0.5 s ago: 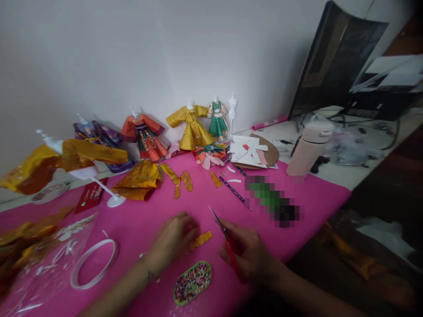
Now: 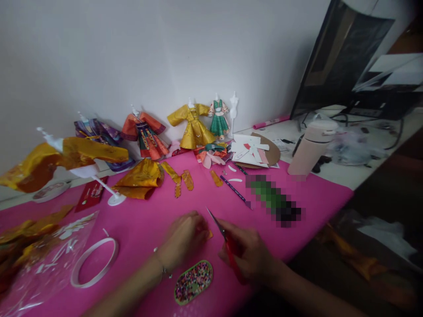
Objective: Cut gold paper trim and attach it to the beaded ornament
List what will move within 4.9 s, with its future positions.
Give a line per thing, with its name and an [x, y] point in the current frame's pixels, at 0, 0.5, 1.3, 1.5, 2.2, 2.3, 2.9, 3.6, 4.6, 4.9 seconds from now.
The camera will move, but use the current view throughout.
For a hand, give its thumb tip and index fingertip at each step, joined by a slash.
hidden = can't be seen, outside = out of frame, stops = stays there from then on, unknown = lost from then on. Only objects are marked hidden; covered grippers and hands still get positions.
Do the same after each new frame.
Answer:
red-handled scissors: [224, 234] [221, 234] [231, 218] [224, 222] [218, 228] [217, 228] [214, 253] stops
long scalloped gold trim strip: [201, 236] [204, 229] [190, 244] [192, 247] [196, 240] [195, 240] [187, 241] [204, 248] [210, 268] [207, 268]
right hand: [219, 255]/[211, 221] [218, 255]/[211, 223] [240, 226]/[239, 219] [234, 228]/[230, 221] [229, 234]/[227, 228] [229, 234]/[227, 229] [213, 228]/[208, 234] [200, 234]/[213, 247] [202, 232]/[217, 249] [197, 237]/[215, 252]

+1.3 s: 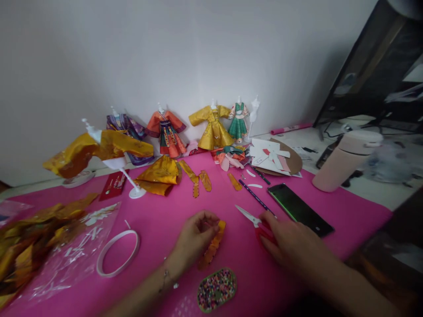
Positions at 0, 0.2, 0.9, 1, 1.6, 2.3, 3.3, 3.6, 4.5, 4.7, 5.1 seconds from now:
red-handled scissors: [258, 225] [250, 228] [242, 233] [242, 233] [253, 260] [253, 260] [253, 260] [253, 260] [253, 260] [253, 260] [246, 238]
long scalloped gold trim strip: [213, 246] [216, 250] [222, 243] [222, 242] [217, 243] [237, 253] [246, 276] [244, 275] [242, 280] [241, 280] [235, 267]
left hand: [222, 226]/[218, 224] [222, 230]/[218, 227] [224, 231]/[219, 227] [224, 230]/[218, 226] [219, 230]/[212, 226] [224, 229]/[234, 248] [248, 267]/[255, 272] [252, 279]/[259, 279] [249, 276]/[255, 279] [249, 273]/[255, 273] [242, 255]/[241, 253]
right hand: [264, 233]/[262, 226] [258, 235]/[253, 227] [251, 240]/[248, 234] [251, 241]/[247, 234] [242, 232]/[234, 238] [236, 238]/[248, 254] [241, 236]/[253, 257] [237, 241]/[251, 259] [236, 238]/[246, 255] [236, 236]/[245, 254] [261, 240]/[257, 239]

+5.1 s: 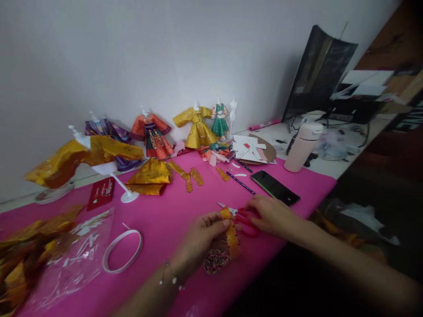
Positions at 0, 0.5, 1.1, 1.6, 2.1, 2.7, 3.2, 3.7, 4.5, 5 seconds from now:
red-handled scissors: [237, 215] [238, 213] [250, 208] [255, 242] [258, 254] [262, 260] [259, 257] stops
long scalloped gold trim strip: [231, 233] [218, 217] [197, 255] [199, 266] stops
left hand: [235, 222]/[235, 223] [221, 209]/[221, 210] [204, 240]/[202, 239] [206, 262]/[204, 253] [199, 249]/[203, 252] [204, 256]/[204, 250] [205, 255]/[204, 249] [205, 254]/[204, 250] [204, 252]/[203, 249] [206, 259]/[203, 250]
right hand: [249, 214]/[246, 215] [244, 220]/[240, 214] [260, 220]/[245, 204] [264, 255]/[256, 253] [269, 257]/[255, 257] [275, 261]/[256, 262] [272, 256]/[262, 261] stops

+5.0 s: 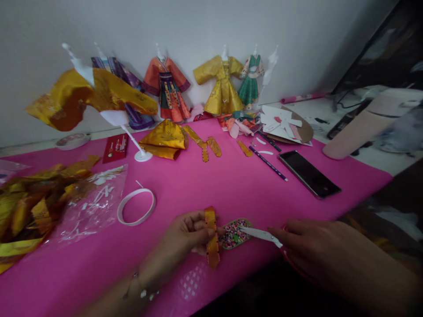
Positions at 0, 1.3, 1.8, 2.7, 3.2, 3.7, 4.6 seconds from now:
red-handled scissors: [278, 242] [265, 239] [263, 244] [262, 250] [262, 250] [261, 250] [271, 238]
long scalloped gold trim strip: [212, 238] [212, 253] [211, 259] [207, 264] [206, 264] [206, 266] [205, 249]
left hand: [222, 233]/[217, 222] [227, 237]/[230, 247] [228, 243]/[229, 255] [227, 241]/[221, 262] [228, 241]/[221, 265] [229, 242]/[222, 266] [222, 222]/[216, 240]
right hand: [294, 245]/[280, 248] [289, 250]/[262, 238] [292, 253]/[260, 242] [294, 254]/[262, 252] [295, 253]/[264, 252] [292, 256]/[262, 252] [288, 252]/[274, 252]

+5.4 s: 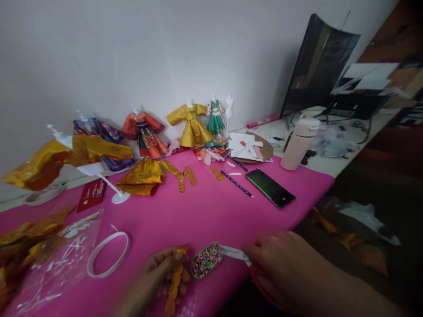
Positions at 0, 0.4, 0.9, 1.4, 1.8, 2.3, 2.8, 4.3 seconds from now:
red-handled scissors: [247, 259] [247, 259] [244, 260] [243, 263] [246, 264] [246, 261] [248, 264] [242, 276]
long scalloped gold trim strip: [176, 279] [177, 280] [179, 280] [167, 277] [176, 284] [181, 277] [180, 278] [181, 281]
left hand: [190, 250]/[186, 261] [189, 259]/[184, 267] [192, 264]/[187, 259] [178, 262]/[173, 252] [192, 264]/[184, 269] [195, 262]/[186, 264] [191, 265]/[186, 260] [190, 269]/[190, 261]
right hand: [259, 268]/[252, 269] [260, 263]/[251, 265] [258, 263]/[247, 264] [255, 268]/[245, 266] [259, 272]/[248, 268] [259, 269]/[248, 266] [260, 269]/[251, 275] [251, 280]/[244, 286]

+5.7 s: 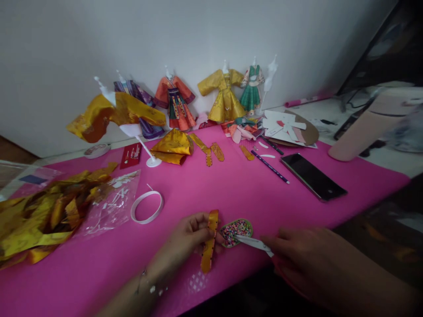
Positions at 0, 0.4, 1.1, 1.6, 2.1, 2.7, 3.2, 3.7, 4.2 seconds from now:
left hand: [219, 235]/[218, 228] [220, 235]/[217, 227] [217, 230]/[215, 221] [227, 235]/[223, 225] [231, 235]/[225, 226] [232, 230]/[225, 223] [232, 233]/[225, 226] [228, 240]/[222, 229] [228, 242]/[225, 229]
right hand: [284, 258]/[269, 260] [282, 258]/[269, 260] [284, 257]/[271, 258] [281, 257]/[267, 261] [280, 258]/[265, 259] [278, 258]/[263, 254] [282, 265]/[266, 262] [285, 261]/[261, 258] [286, 260]/[260, 256]

